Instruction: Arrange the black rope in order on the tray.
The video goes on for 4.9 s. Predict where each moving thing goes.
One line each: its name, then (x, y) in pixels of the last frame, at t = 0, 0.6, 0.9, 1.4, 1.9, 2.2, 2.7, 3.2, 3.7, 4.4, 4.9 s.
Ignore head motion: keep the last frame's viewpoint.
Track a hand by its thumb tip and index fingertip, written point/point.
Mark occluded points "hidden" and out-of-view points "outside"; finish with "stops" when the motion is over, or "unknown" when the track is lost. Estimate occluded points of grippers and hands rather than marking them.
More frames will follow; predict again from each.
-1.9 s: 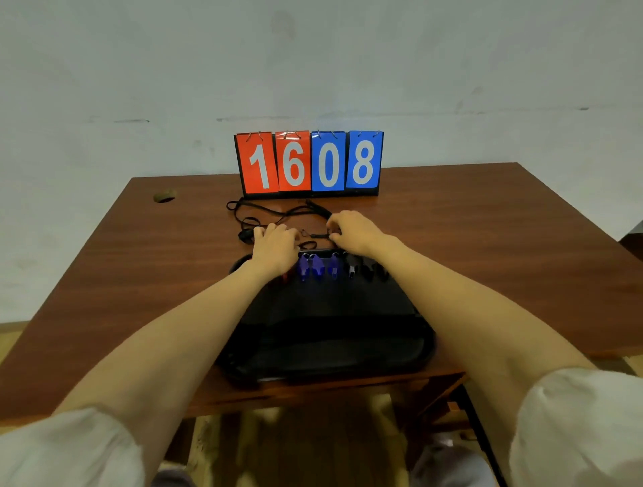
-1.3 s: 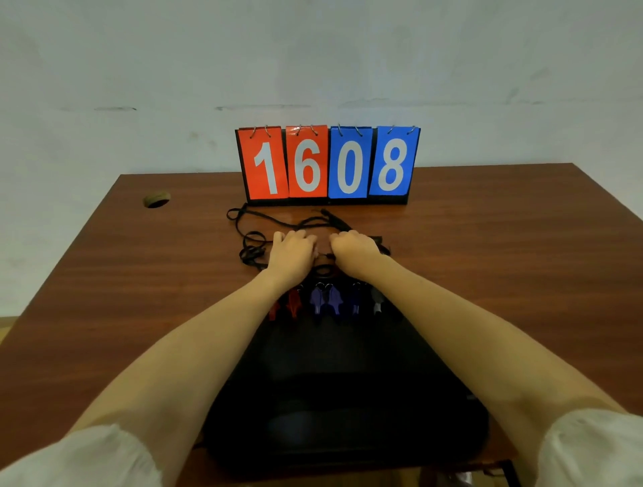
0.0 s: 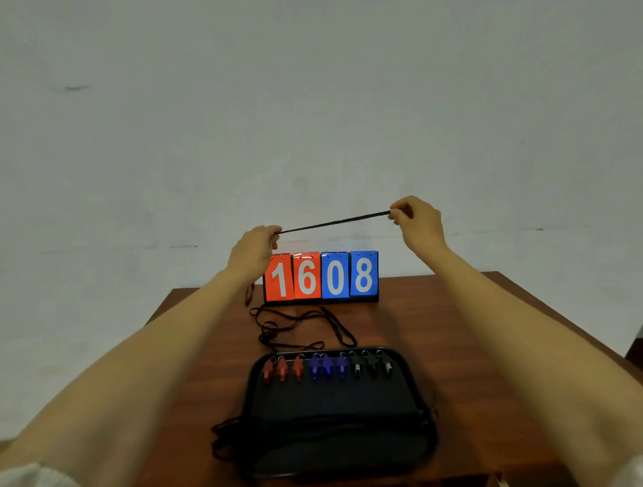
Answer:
black rope: (327, 223) (324, 309) (327, 360) (335, 412) (338, 422) (339, 421) (339, 421) hidden hidden hidden hidden
black rope: (283, 315) (283, 315) (283, 315) (283, 315) (283, 315) (283, 315) (283, 315) (283, 315) (283, 315) (313, 318) (306, 267)
left hand: (271, 233)/(276, 225) (253, 314)/(249, 322) (246, 364)/(246, 367) (237, 406)/(246, 402) (249, 417)/(250, 420) (269, 423)/(265, 405) (287, 434)/(285, 400) (303, 355)/(302, 348) (309, 320)/(306, 303) (309, 329)/(300, 313) (311, 266)/(312, 272)
right hand: (397, 209)/(394, 208) (405, 297)/(399, 304) (413, 353)/(414, 362) (427, 405)/(431, 412) (437, 411)/(440, 416) (423, 409)/(420, 398) (402, 423)/(393, 400) (354, 344)/(351, 333) (333, 323)/(337, 319) (339, 310)/(338, 308) (338, 239)/(333, 240)

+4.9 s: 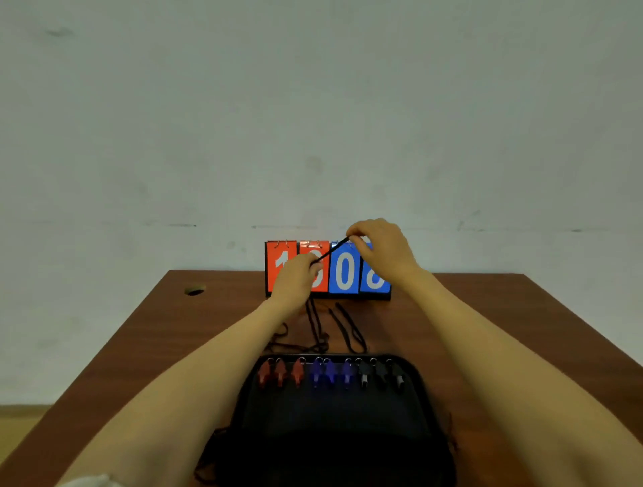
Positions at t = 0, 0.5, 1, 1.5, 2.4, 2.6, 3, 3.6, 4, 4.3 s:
black rope: (313, 263) (332, 198) (325, 267) (330, 368) (340, 446) (341, 446) (343, 444) hidden hidden hidden
left hand: (319, 262)/(320, 268) (256, 222)/(258, 228) (241, 273)/(229, 286) (234, 377)/(220, 389) (235, 427)/(229, 426) (243, 427)/(232, 419) (282, 467)/(277, 419) (308, 419)/(302, 400) (327, 337)/(323, 337) (336, 318)/(334, 313)
right hand: (354, 233)/(348, 234) (422, 170)/(413, 169) (422, 256)/(434, 267) (436, 351)/(440, 358) (468, 437)/(464, 443) (468, 441)/(461, 434) (437, 458)/(428, 421) (398, 412)/(393, 391) (369, 332)/(362, 327) (354, 317)/(343, 310)

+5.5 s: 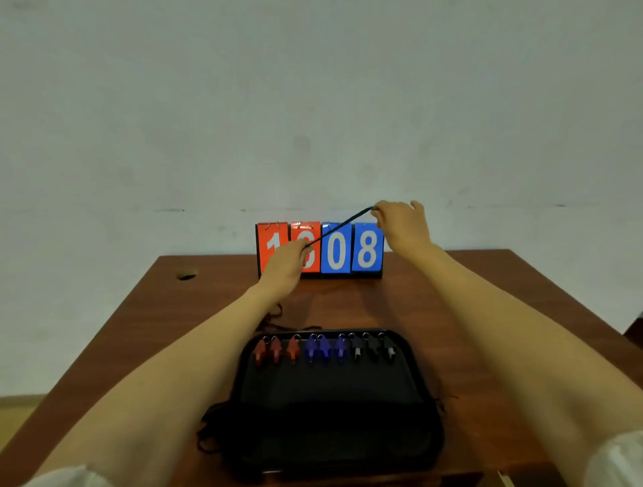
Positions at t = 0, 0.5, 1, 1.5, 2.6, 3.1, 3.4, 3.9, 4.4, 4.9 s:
black rope: (327, 234) (335, 213) (335, 299) (333, 373) (334, 412) (331, 411) hidden hidden hidden hidden
left hand: (309, 245)/(310, 250) (280, 238)/(275, 223) (243, 303)/(254, 292) (240, 367)/(236, 370) (251, 422)/(244, 389) (242, 432)/(254, 406) (234, 426)/(261, 391) (238, 424)/(252, 389) (290, 376)/(293, 355) (261, 322)/(271, 318)
right hand: (379, 205)/(377, 213) (434, 202)/(420, 186) (431, 293)/(427, 294) (447, 374)/(438, 379) (439, 413)/(434, 408) (411, 426)/(408, 418) (417, 424)/(403, 398) (417, 428)/(398, 397) (344, 368)/(336, 352) (314, 326)/(312, 322)

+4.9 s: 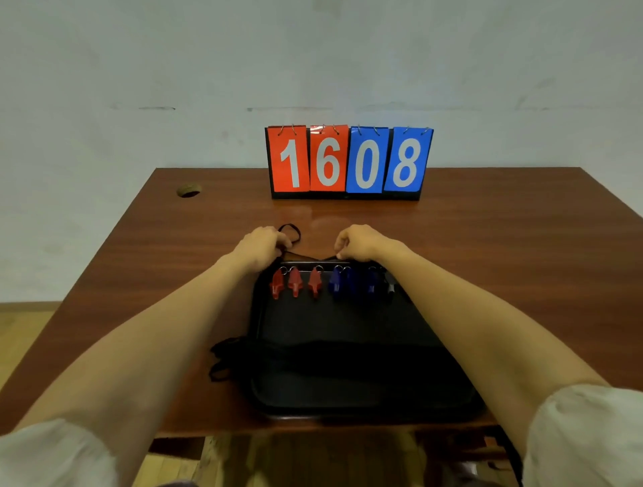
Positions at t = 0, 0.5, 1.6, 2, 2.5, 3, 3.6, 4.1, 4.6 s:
black rope: (288, 246) (308, 232) (368, 163) (366, 158) (324, 160) (313, 207) (342, 206) (365, 177) (389, 230)
left hand: (277, 249)/(288, 245) (268, 231)/(272, 229) (361, 110)/(371, 124) (335, 109)/(353, 101) (318, 149)/(317, 156) (317, 162)/(307, 165) (377, 212)/(360, 198) (367, 160)/(379, 196) (260, 245)/(270, 238)
right hand: (338, 256)/(337, 251) (351, 221)/(352, 223) (459, 128)/(447, 131) (397, 137)/(370, 140) (403, 157)/(401, 156) (431, 182)/(418, 186) (457, 120)/(451, 125) (533, 68)/(531, 77) (560, 189)/(555, 196)

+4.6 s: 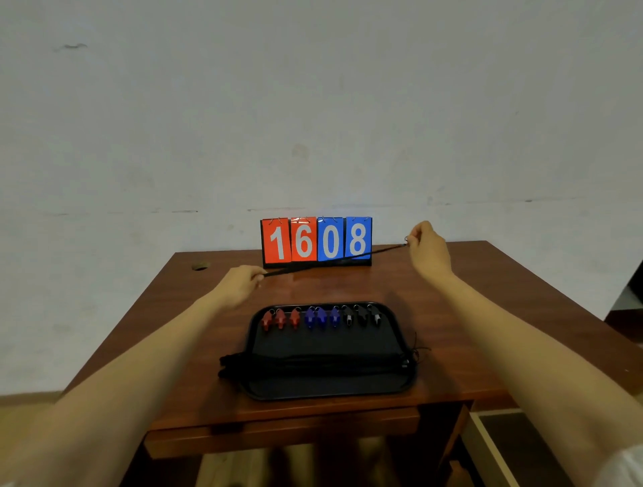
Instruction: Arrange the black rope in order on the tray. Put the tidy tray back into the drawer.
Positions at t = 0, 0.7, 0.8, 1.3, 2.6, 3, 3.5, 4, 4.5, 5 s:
black plastic tray: (327, 349) (327, 349) (327, 349) (327, 349) (327, 349) (327, 349) (301, 343) (314, 339) (336, 353) (409, 393)
black rope: (332, 261) (329, 359) (330, 362) (328, 364) (330, 364) hidden hidden hidden hidden hidden
left hand: (260, 273)/(265, 273) (245, 346)/(243, 351) (241, 351)/(243, 357) (238, 363)/(244, 369) (272, 378)/(272, 365) (313, 394)/(316, 388) (248, 357)/(254, 348) (262, 340)/(258, 331) (283, 335)/(280, 322) (344, 368)/(342, 360)
right hand: (414, 235)/(412, 238) (417, 335)/(418, 340) (418, 342)/(420, 347) (416, 358)/(419, 361) (392, 365)/(386, 353) (370, 373)/(369, 370) (368, 329)/(365, 322) (362, 318)/(362, 315) (393, 336)/(392, 329) (473, 378)/(470, 368)

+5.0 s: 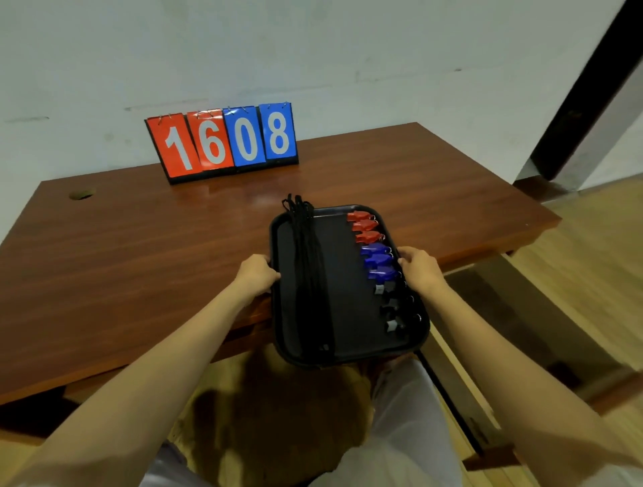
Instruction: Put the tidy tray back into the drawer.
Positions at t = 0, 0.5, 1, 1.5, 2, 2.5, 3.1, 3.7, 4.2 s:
black plastic tray: (344, 283) (483, 337) (575, 411) (545, 386) (519, 355) (500, 328) (478, 333) (476, 332) (484, 328)
left hand: (276, 274)/(274, 267) (406, 311)/(403, 302) (502, 387)/(490, 367) (489, 373)/(473, 352) (476, 351)/(454, 333) (464, 329)/(442, 317) (458, 343)/(452, 342) (460, 355)/(456, 347) (482, 343)/(460, 332)
right hand: (401, 257)/(399, 249) (564, 314)/(551, 298) outside (633, 373)/(607, 351) (597, 340)/(574, 320) (556, 307)/(542, 295) (528, 317)/(523, 317) (523, 326)/(518, 316) (515, 332)/(518, 316)

